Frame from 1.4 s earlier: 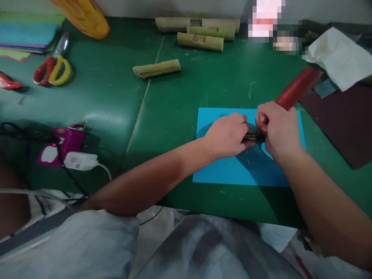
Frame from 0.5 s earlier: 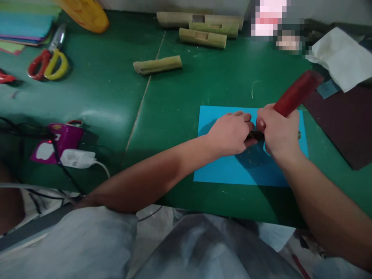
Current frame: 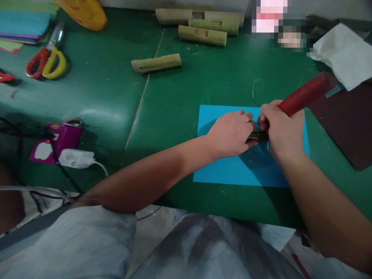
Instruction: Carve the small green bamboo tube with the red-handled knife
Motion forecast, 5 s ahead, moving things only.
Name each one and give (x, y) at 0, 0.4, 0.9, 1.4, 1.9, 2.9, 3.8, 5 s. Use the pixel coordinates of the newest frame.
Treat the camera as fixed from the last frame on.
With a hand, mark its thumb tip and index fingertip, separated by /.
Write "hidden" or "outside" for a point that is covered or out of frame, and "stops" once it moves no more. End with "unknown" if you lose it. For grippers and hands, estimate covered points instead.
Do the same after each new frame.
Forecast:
red-handled carving knife: (295, 102) (289, 101) (295, 101) (288, 104) (292, 102) (284, 104) (291, 102) (290, 101)
right hand: (258, 106)/(266, 119) (252, 110)/(267, 120) (260, 107)/(268, 118) (252, 111)/(264, 121) (256, 103)/(265, 118) (250, 106)/(264, 120) (258, 107)/(264, 118) (254, 104)/(264, 119)

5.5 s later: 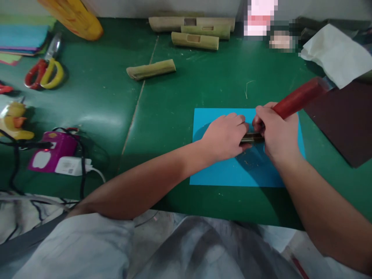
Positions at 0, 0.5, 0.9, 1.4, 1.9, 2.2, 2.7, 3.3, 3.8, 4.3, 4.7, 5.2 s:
red-handled carving knife: (289, 105) (308, 114) (324, 107) (313, 108) (322, 102) (326, 104) (304, 120) (301, 123) (300, 123) (301, 124) (305, 121) (311, 116)
left hand: (246, 141)/(242, 134) (247, 143)/(243, 137) (243, 136)/(242, 132) (241, 135)/(244, 131) (248, 140)/(245, 132) (248, 138)/(246, 133) (245, 141)/(244, 137) stops
right hand: (250, 101)/(262, 122) (260, 108)/(272, 128) (281, 104)/(290, 118) (273, 94)/(271, 125) (273, 100)/(274, 108) (287, 95)/(278, 112) (259, 136)/(265, 128) (260, 138)/(265, 136) (255, 136)/(261, 130) (256, 136)/(266, 134) (256, 134)/(270, 133) (259, 129)/(276, 130)

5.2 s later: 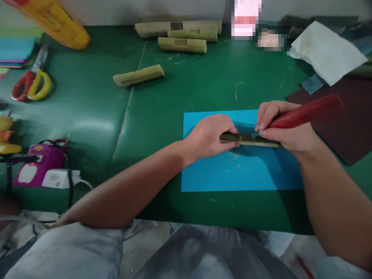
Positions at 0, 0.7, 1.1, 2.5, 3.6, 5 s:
red-handled carving knife: (298, 117) (294, 117) (293, 119) (289, 121) (296, 119) (286, 126)
right hand: (247, 132)/(265, 132) (243, 129)/(254, 131) (242, 126)/(252, 132) (237, 131)/(249, 134) (248, 122)/(258, 131) (237, 131)/(245, 134)

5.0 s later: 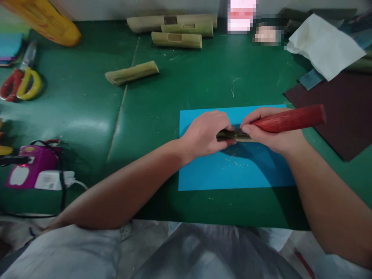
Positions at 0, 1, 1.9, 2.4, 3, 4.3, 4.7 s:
red-handled carving knife: (283, 122) (285, 126) (284, 123) (283, 123) (296, 118) (304, 119) (290, 121)
right hand: (234, 128)/(242, 131) (236, 125)/(249, 130) (238, 129)/(244, 130) (237, 128)/(244, 132) (250, 120)/(258, 129) (248, 123)/(258, 131) (251, 123)/(255, 128)

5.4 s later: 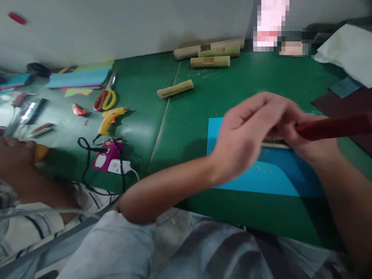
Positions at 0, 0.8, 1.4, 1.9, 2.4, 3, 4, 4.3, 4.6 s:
red-handled carving knife: (331, 127) (324, 128) (311, 129) (307, 133) (307, 134) (307, 132) (313, 128) (313, 130) (313, 127)
left hand: (289, 110)/(279, 127) (252, 144)/(250, 138) stops
right hand: (270, 132)/(280, 138) (271, 128)/(276, 135) (262, 134)/(266, 137) (260, 139)/(264, 139) (258, 142)/(263, 140) (259, 134)/(268, 138) (261, 130)/(275, 135) (262, 133)/(274, 137) (261, 134)/(271, 136)

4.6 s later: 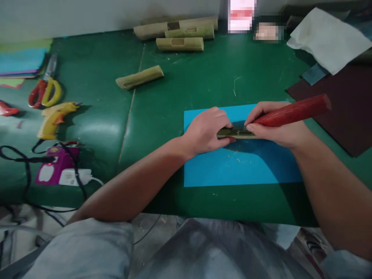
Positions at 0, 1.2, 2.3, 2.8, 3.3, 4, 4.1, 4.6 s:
red-handled carving knife: (287, 115) (282, 116) (287, 115) (295, 113) (283, 117) (283, 117) (289, 113) (299, 107)
right hand: (238, 126)/(249, 127) (241, 133)/(246, 128) (237, 127)/(251, 128) (246, 126)/(257, 127) (238, 130)/(245, 129) (237, 129)/(247, 127) (236, 128)/(250, 128) (247, 122)/(260, 124)

